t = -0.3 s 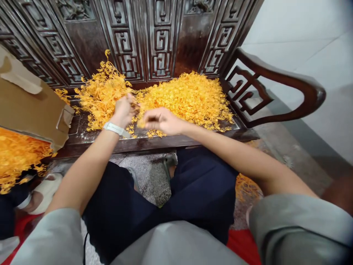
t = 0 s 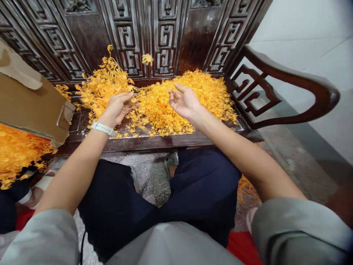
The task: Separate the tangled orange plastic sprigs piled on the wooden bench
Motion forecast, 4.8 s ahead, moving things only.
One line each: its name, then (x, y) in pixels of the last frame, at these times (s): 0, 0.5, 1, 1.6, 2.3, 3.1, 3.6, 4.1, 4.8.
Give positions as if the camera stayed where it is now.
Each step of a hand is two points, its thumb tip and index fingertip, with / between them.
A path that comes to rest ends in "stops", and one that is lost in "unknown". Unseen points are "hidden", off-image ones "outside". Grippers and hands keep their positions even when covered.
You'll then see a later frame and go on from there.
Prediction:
orange plastic sprig: (134, 114) (143, 114) (133, 116) (144, 119) (143, 107) (148, 111) (152, 99) (124, 89) (137, 97)
left hand: (135, 94)/(132, 97) (149, 104)/(141, 104) (137, 103)/(133, 106) (152, 109)/(145, 108) (139, 100)/(143, 103) (145, 107)/(144, 110) (145, 100)/(151, 105) (128, 99)/(131, 104) (141, 109)/(142, 113)
right hand: (167, 87)/(169, 92) (142, 111)/(152, 116) (153, 87)/(154, 95) (159, 88)/(164, 96) (147, 108)/(156, 117) (156, 89)/(154, 94) (151, 95)/(152, 105) (128, 179)/(128, 182) (144, 111)/(149, 117)

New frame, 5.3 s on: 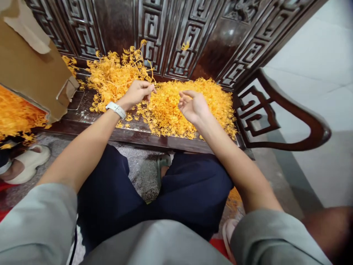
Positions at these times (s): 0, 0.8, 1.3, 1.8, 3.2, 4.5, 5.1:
orange plastic sprig: (150, 82) (146, 83) (134, 74) hidden (153, 80) (139, 92) (108, 59)
right hand: (181, 86)/(180, 88) (155, 93)/(165, 109) (156, 106)/(161, 109) unknown

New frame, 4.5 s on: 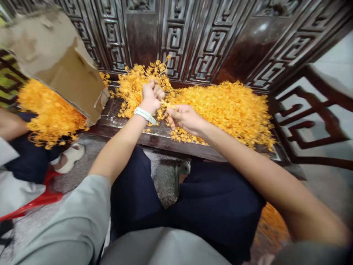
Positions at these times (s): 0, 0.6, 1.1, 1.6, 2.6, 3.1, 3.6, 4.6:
orange plastic sprig: (162, 99) (137, 72) (205, 87) hidden hidden hidden hidden hidden
orange plastic sprig with long stem: hidden hidden hidden hidden hidden hidden (166, 85) (205, 85)
left hand: (151, 72)/(156, 83) (134, 67)/(142, 76) (190, 101)/(182, 107) (152, 85)/(150, 86) unknown
right hand: (161, 108)/(167, 117) (179, 112)/(178, 103) (193, 89)/(195, 91) (332, 66)/(292, 94) unknown

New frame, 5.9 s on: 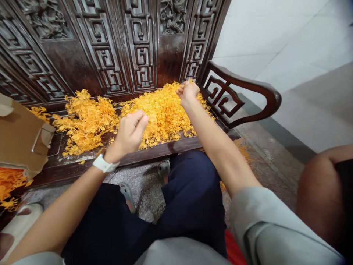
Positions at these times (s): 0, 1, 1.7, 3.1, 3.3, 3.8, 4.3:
orange plastic sprig with long stem: (148, 121) (138, 104) (131, 111) (108, 156) (119, 154) (142, 127) (143, 121)
left hand: (150, 117)/(139, 128) (141, 106)/(137, 117) (128, 117)/(130, 117) (115, 125)/(112, 132) (123, 117)/(125, 127) (138, 117)/(135, 123) (137, 119)/(135, 122)
right hand: (177, 87)/(181, 88) (138, 108)/(141, 108) (147, 91)/(153, 95) (184, 89)/(185, 91) (176, 86)/(175, 88) (145, 104)/(143, 111) (144, 97)/(148, 107)

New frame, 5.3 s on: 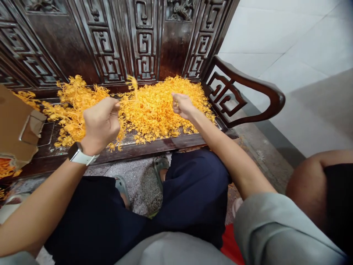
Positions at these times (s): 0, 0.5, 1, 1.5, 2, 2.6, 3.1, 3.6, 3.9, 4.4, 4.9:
orange plastic sprig with long stem: (120, 121) (134, 136) (147, 144) (145, 135) (140, 126) (132, 88) (151, 104) (165, 120) (167, 122) (171, 129) (177, 131)
left hand: (118, 104)/(122, 113) (137, 118)/(136, 124) (153, 124)/(150, 133) (141, 109)/(143, 114) (134, 104)/(135, 109) (130, 87)/(131, 91) (141, 90)/(139, 94) (168, 110)/(162, 113) (155, 107)/(153, 108) (168, 113)/(162, 119) (169, 102)/(163, 106)
right hand: (169, 90)/(175, 97) (149, 97)/(159, 104) (160, 106)/(164, 106) (164, 97)/(163, 101) (134, 112)/(141, 115) (135, 104)/(137, 98) (161, 114)/(162, 105) (174, 102)/(179, 117) (183, 113)/(186, 117) (186, 120)/(201, 114) (177, 133)/(185, 145)

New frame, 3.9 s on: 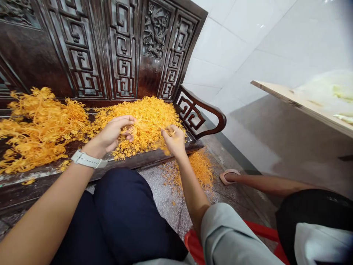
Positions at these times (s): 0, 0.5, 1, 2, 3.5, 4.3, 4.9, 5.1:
orange plastic sprig with long stem: (148, 138) (152, 144) (158, 147) (156, 138) (138, 140) (108, 101) (120, 97) (113, 99)
left hand: (137, 126)/(136, 126) (149, 131)/(144, 136) (149, 121)/(144, 125) (152, 133)/(152, 138) (134, 119)/(129, 127) (89, 87)/(102, 105) (106, 97)/(110, 116) (102, 105)/(100, 115)
right hand: (161, 130)/(164, 134) (164, 136)/(176, 131) (158, 148)/(165, 158) (158, 123)/(148, 128) unknown

